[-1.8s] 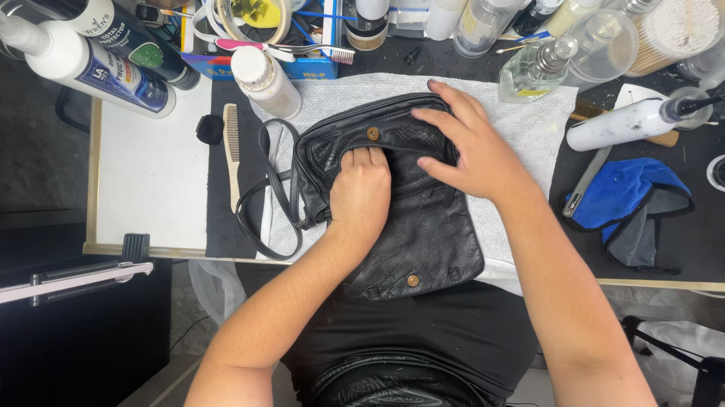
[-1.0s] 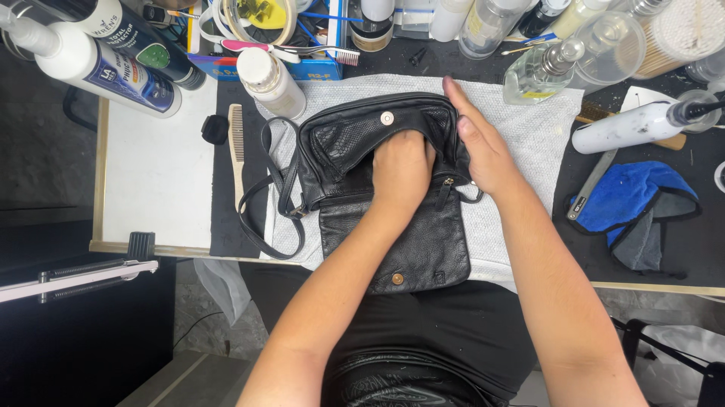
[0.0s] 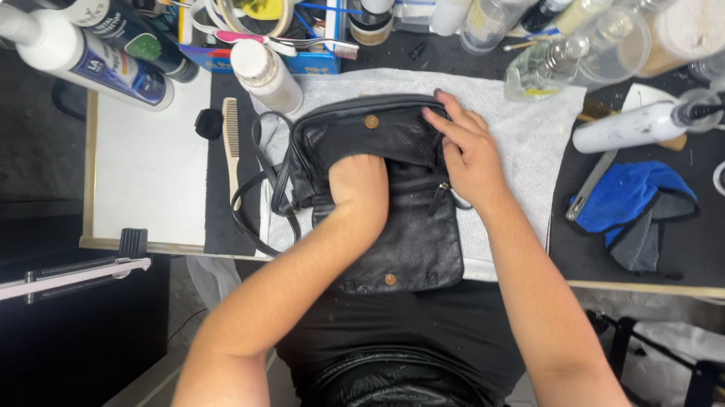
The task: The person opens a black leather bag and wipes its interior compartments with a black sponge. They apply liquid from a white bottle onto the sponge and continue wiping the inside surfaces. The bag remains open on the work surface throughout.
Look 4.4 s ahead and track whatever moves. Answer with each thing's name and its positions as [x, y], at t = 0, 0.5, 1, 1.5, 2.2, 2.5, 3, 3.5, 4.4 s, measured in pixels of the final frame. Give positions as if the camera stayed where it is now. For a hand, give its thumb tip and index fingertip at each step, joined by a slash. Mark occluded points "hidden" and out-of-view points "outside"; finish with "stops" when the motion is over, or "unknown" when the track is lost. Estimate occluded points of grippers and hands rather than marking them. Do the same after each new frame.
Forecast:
left hand: [368, 169]/[369, 165] [356, 188]/[356, 184] [373, 203]/[379, 182] [431, 194]/[442, 171] [418, 203]/[429, 183] [405, 186]/[388, 191] [415, 187]/[394, 183] [419, 206]/[406, 177] [372, 117]/[377, 105]
right hand: [450, 143]/[426, 111] [449, 145]/[424, 114] [450, 143]/[423, 115] [451, 136]/[441, 107] [450, 140]/[448, 118] [438, 146]/[443, 118] [447, 142]/[442, 119] [457, 146]/[458, 127] [413, 159]/[411, 140]

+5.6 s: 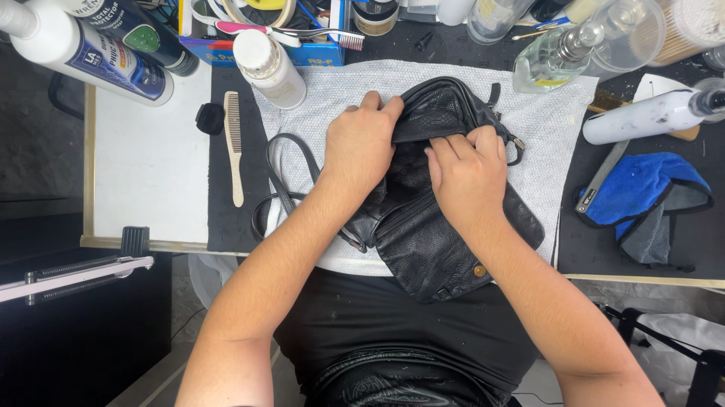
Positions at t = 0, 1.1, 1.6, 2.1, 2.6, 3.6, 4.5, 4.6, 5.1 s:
black leather bag: [428, 190] [432, 180] [442, 175] [447, 173] stops
left hand: [388, 146]/[393, 109] [395, 131]/[393, 104] [390, 118]/[393, 99] [391, 128]/[394, 104] [394, 151]/[394, 101] [401, 166]/[398, 107] [418, 113]/[399, 109] stops
right hand: [430, 153]/[433, 141] [410, 148]/[409, 146] [406, 138]/[408, 132] [419, 156]/[417, 147] [438, 164]/[434, 148] [409, 226]/[395, 214] [453, 143]/[461, 135] [447, 142]/[453, 134] [447, 196]/[440, 174]

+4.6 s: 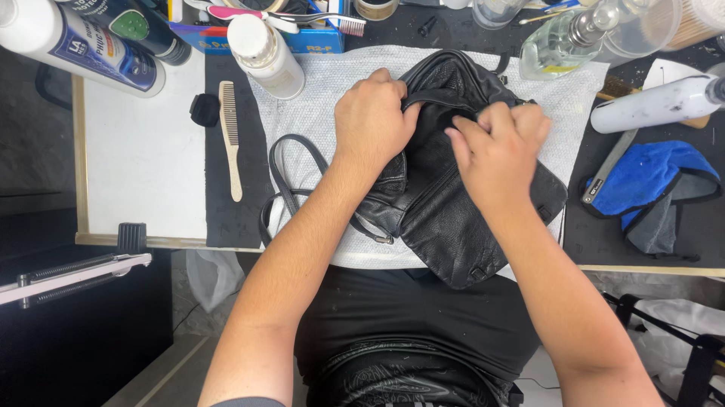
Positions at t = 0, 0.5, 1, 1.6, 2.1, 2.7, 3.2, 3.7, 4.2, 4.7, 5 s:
left hand: [420, 104]/[401, 101] [421, 104]/[401, 105] [418, 110]/[403, 107] [418, 106]/[403, 105] [419, 108]/[402, 111] [421, 119]/[416, 116] [427, 121]/[431, 112] [430, 124]/[437, 102] [422, 183]/[385, 152] [397, 171]/[381, 151] [392, 167]/[382, 157]
right hand: [450, 135]/[457, 127] [450, 192]/[442, 169] [443, 124]/[457, 128] [457, 131]/[458, 124] [470, 141]/[474, 130] [404, 149]/[406, 148] [415, 142]/[416, 142] [411, 173]/[410, 171] [437, 136]/[432, 121] [405, 137]/[407, 130] [389, 142]/[385, 129]

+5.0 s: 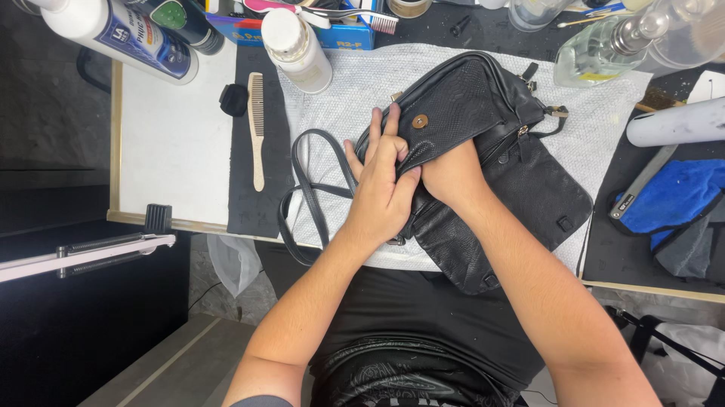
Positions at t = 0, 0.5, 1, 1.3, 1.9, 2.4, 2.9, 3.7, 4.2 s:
black leather bag: [471, 168] [477, 171] [471, 172] [474, 177] [476, 177] [479, 172] [457, 169] stops
left hand: [414, 170]/[404, 159] [422, 173]/[404, 167] [426, 172]/[411, 160] [432, 180]/[421, 156] [434, 176]/[432, 150] [435, 171]/[441, 132] [411, 96]/[421, 82] [429, 136]/[426, 101] [395, 85]/[426, 70]
right hand: [411, 144]/[409, 132] [408, 163]/[399, 147] [489, 177]/[482, 167] [446, 189]/[441, 184] [432, 222]/[432, 213] [575, 175]/[575, 164] [505, 195]/[499, 185] [580, 186]/[574, 176] [506, 203]/[508, 203]

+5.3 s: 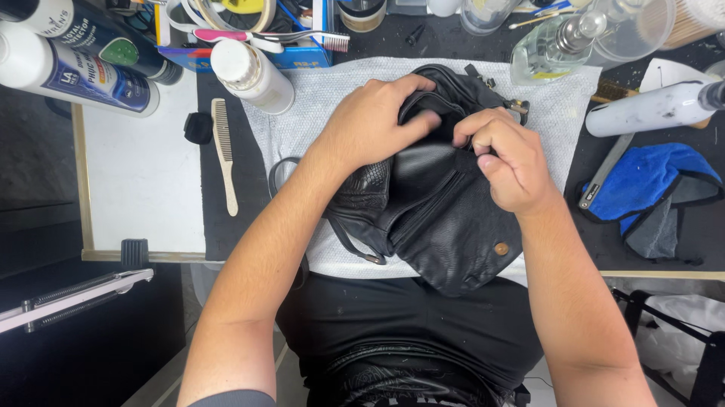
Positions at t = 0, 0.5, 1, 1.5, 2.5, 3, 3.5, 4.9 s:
black sponge: hidden hidden hidden [513, 165] [486, 227] [487, 219] [488, 216] [474, 185]
white squeeze bottle with black nozzle: [647, 110] [647, 110] [647, 110] [647, 110] [647, 110] [649, 107] [659, 189] [620, 199]
left hand: [423, 125]/[427, 89] [412, 96]/[424, 75] [404, 116]/[427, 83] [416, 132]/[425, 93] [481, 247]/[475, 213] [483, 238]/[477, 206] [484, 234]/[477, 203] [472, 205]/[460, 173]
right hand: [480, 159]/[484, 154] [468, 175]/[477, 174] [441, 197]/[450, 191] [541, 168]/[540, 159] [659, 173]/[589, 144] [669, 114]/[632, 80] [684, 209]/[650, 160] [602, 213]/[631, 175]

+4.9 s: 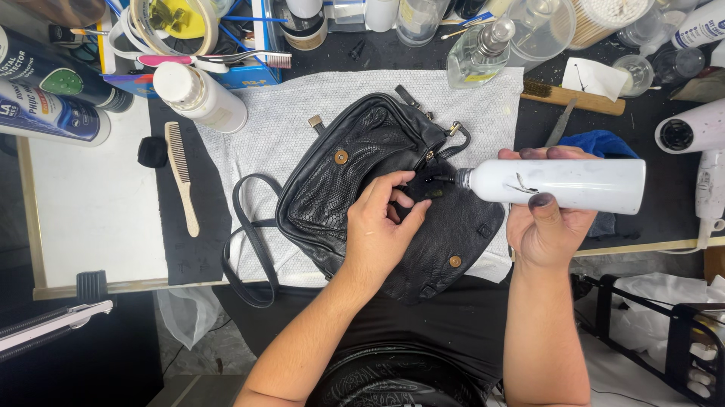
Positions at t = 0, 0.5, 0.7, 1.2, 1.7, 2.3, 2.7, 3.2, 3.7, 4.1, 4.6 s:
black sponge: [426, 184] [425, 184] [426, 183] [423, 191] [419, 187] [423, 179] [428, 178] [423, 171] [380, 144] [400, 151] [406, 152]
white squeeze bottle with black nozzle: [552, 184] [555, 181] [552, 174] [571, 127] [586, 107] [578, 96] stops
left hand: [427, 204]/[412, 174] [426, 203]/[411, 173] [427, 202]/[413, 173] [422, 211]/[410, 180] [421, 208]/[407, 178] [425, 201]/[409, 172] [428, 199]/[412, 168] [345, 137]/[357, 104] [333, 109]/[358, 91] [354, 111]/[372, 87] [353, 132]/[369, 109]
right hand: [539, 198]/[562, 161] [545, 195]/[564, 161] [548, 188]/[550, 156] [618, 130]/[567, 107] [601, 102]/[535, 89] [568, 168]/[519, 165] [438, 198]/[437, 176] [436, 177]/[433, 159] [383, 159]/[391, 136] [404, 159]/[410, 141] [414, 158]/[418, 137]

